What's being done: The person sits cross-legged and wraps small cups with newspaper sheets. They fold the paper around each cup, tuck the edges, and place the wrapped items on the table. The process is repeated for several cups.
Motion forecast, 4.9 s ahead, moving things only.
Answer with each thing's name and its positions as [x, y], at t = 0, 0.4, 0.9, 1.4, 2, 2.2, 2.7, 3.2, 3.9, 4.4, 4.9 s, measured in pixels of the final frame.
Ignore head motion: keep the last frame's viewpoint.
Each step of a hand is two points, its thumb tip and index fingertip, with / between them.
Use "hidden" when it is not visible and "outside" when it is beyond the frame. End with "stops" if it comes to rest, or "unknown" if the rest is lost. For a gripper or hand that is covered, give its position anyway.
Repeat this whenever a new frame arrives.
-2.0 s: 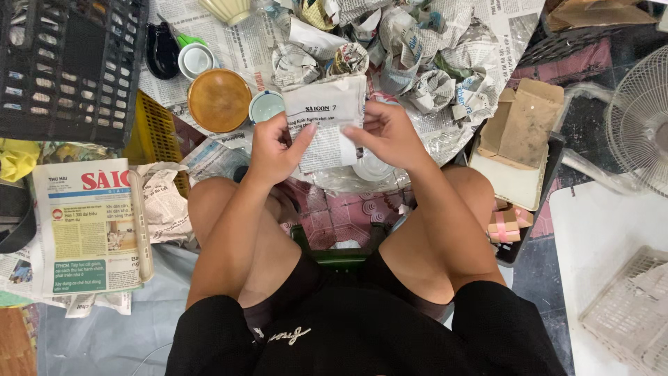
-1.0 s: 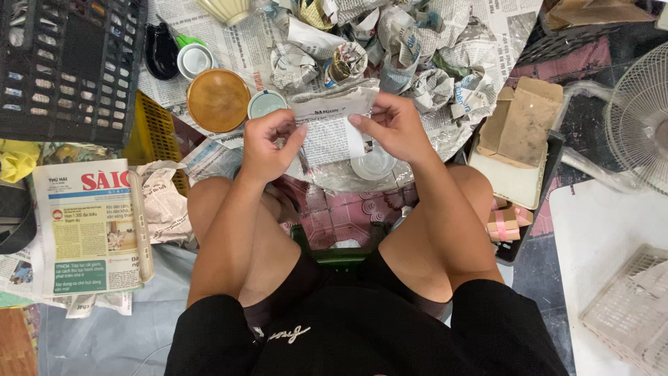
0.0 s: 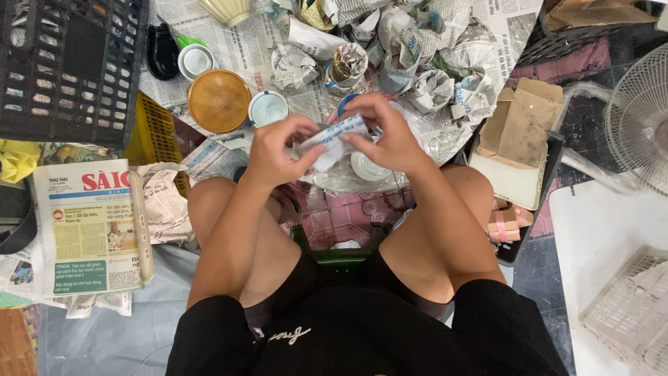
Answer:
newspaper sheet with black masthead: [332, 142] [339, 155] [334, 133] [329, 141] [332, 134] [328, 133] [329, 131] [329, 135] [306, 139] [278, 131] hidden
left hand: [319, 146]/[314, 131] [330, 156]/[322, 151] [318, 135]/[315, 130] [302, 136]/[324, 134] [315, 127]/[318, 119] [315, 124]/[317, 118] [321, 141]/[325, 121] [303, 142]/[324, 135] [288, 150]/[286, 142] [180, 132]/[203, 106] [212, 103]/[204, 76]
right hand: [344, 137]/[348, 111] [341, 139]/[341, 128] [343, 129]/[341, 122] [346, 133]/[334, 119] [342, 127]/[338, 112] [343, 123]/[339, 116] [344, 120]/[339, 115] [340, 134]/[331, 122] [318, 135]/[312, 128] [286, 134]/[283, 111] outside/[10, 47]

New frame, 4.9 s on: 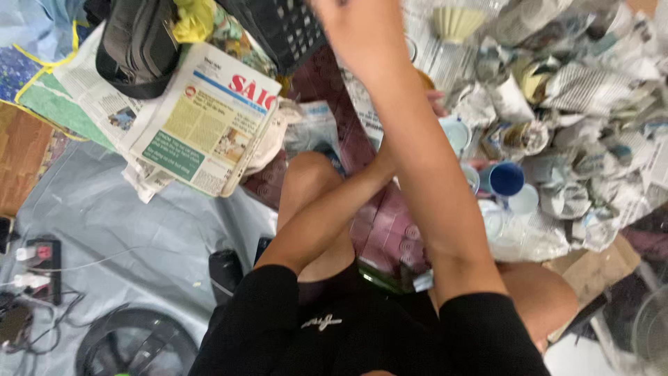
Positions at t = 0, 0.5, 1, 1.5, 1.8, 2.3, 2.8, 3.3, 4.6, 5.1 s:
black smartphone: [263, 249] [263, 249] [263, 249] [263, 249] [260, 241] [257, 240] [253, 223] [260, 231] hidden hidden
newspaper sheet with blue headline: [572, 165] [572, 165] [572, 165] [572, 165] [572, 165] [572, 165] [572, 165] [572, 165] [572, 165] [545, 189]
left hand: [435, 124]/[440, 99] [472, 140]/[479, 117] [483, 152]/[490, 127] [244, 239]/[244, 243] [268, 246]/[244, 234] [269, 250]/[248, 235] [249, 221]/[258, 215] [283, 209]/[280, 204] [556, 224]/[579, 212] [526, 207]/[566, 186]
right hand: outside [407, 150]/[428, 106] [509, 211]/[533, 191] [333, 278]/[327, 267] [263, 289]/[252, 281] [259, 302]/[248, 292] [261, 296]/[252, 285] [268, 288]/[258, 280] [589, 259]/[595, 243] [648, 270]/[651, 255]

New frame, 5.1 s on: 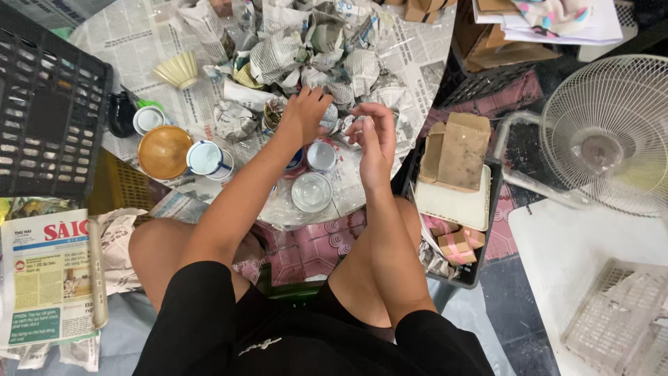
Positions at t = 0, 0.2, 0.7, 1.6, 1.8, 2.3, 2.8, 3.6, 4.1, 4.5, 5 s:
newspaper sheet with blue headline: [327, 111] [327, 114] [328, 121] [296, 151] [288, 143] [257, 148] [287, 147] [272, 142] [258, 141] [251, 139] [255, 143]
left hand: [324, 133]/[329, 98] [326, 134]/[329, 100] [326, 142]/[326, 108] [282, 181]/[268, 125] [273, 182]/[236, 125] [223, 161]/[246, 147] [254, 168]/[263, 154] [233, 153]/[260, 147] [221, 152]/[249, 142] [229, 155]/[238, 141] [227, 155]/[234, 143]
right hand: [368, 121]/[365, 109] [365, 122]/[363, 108] [361, 123]/[361, 109] [320, 160]/[308, 135] [291, 180]/[305, 141] [258, 193]/[261, 159] [272, 174]/[277, 163] [270, 178]/[272, 171] [264, 182]/[268, 171] [252, 195]/[252, 175] [267, 190]/[268, 183]

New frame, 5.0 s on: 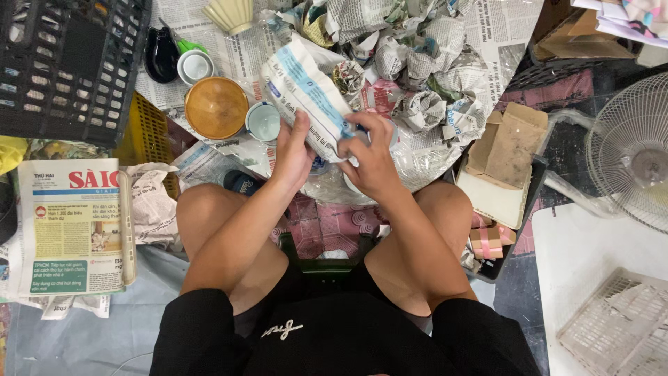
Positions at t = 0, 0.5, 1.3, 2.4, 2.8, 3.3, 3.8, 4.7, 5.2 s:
newspaper sheet with blue headline: [311, 101] [311, 115] [329, 126] [291, 111] [295, 118] [303, 111] [320, 146] [333, 108] [337, 113]
pink ceramic cup: hidden hidden [368, 129] [395, 87] [386, 93] stops
left hand: [297, 114]/[297, 99] [281, 114]/[327, 108] [290, 121]/[314, 116] [229, 107]/[249, 93] [235, 105]/[251, 96] [246, 102]/[265, 100] [298, 121]/[317, 120] [287, 112]/[284, 96] [289, 128]/[290, 112]
right hand: [337, 159]/[346, 153] [344, 154]/[349, 116] [375, 143]/[375, 111] [384, 101]/[408, 70] [382, 109]/[395, 72] [381, 95]/[393, 72] [354, 142]/[356, 119] [381, 116]/[383, 109] [383, 115]/[384, 105]

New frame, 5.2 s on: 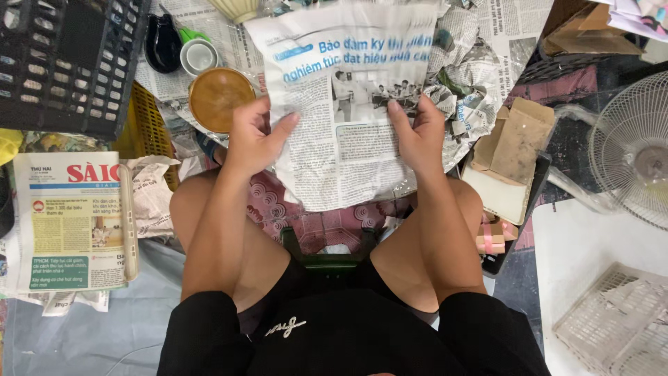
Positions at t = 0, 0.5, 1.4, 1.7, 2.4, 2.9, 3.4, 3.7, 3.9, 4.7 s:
newspaper sheet with blue headline: [344, 104] [343, 143] [344, 151] [336, 160] [342, 168] [343, 180] [368, 144] [356, 164] [347, 154] [336, 114]
left hand: [295, 119]/[296, 103] [274, 121]/[286, 126] [324, 154]/[324, 135] [325, 154]/[323, 142] [333, 154]/[333, 149] [340, 165]/[330, 163] [321, 150]/[311, 150] [345, 180]/[338, 167] [330, 171]/[332, 162] [317, 128]/[314, 128]
right hand: [391, 107]/[392, 98] [398, 122]/[394, 126] [373, 152]/[375, 129] [363, 150]/[368, 134] [373, 134]/[379, 107] [359, 154]/[361, 137] [420, 104]/[416, 98] [376, 140]/[376, 129] [373, 164]/[384, 104] [363, 132]/[360, 120]

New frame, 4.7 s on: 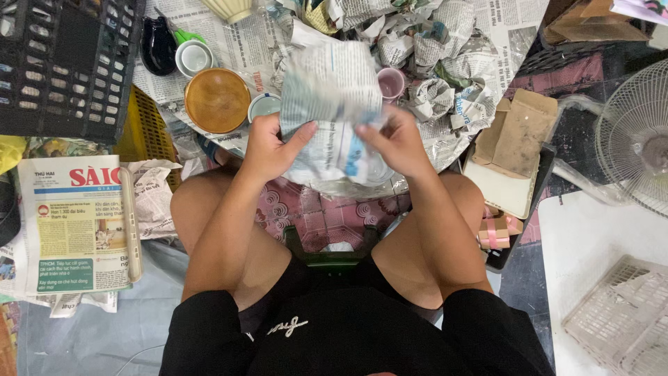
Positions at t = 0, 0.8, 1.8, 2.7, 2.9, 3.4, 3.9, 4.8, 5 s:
newspaper sheet with blue headline: [332, 113] [338, 117] [338, 144] [335, 140] [338, 150] [333, 153] [334, 112] [331, 125] [334, 123]
left hand: [312, 127]/[310, 127] [304, 124]/[307, 111] [286, 136]/[301, 142] [311, 124]/[310, 115] [325, 137]/[323, 130] [296, 120]/[300, 113] [309, 122]/[310, 115] [282, 137]/[308, 126] [290, 138]/[315, 127]
right hand: [360, 130]/[357, 118] [373, 118]/[372, 106] [384, 114]/[373, 121] [365, 121]/[362, 118] [366, 121]/[361, 119] [359, 144]/[351, 127] [368, 122]/[366, 109] [383, 121]/[370, 121] [369, 129]/[371, 109]

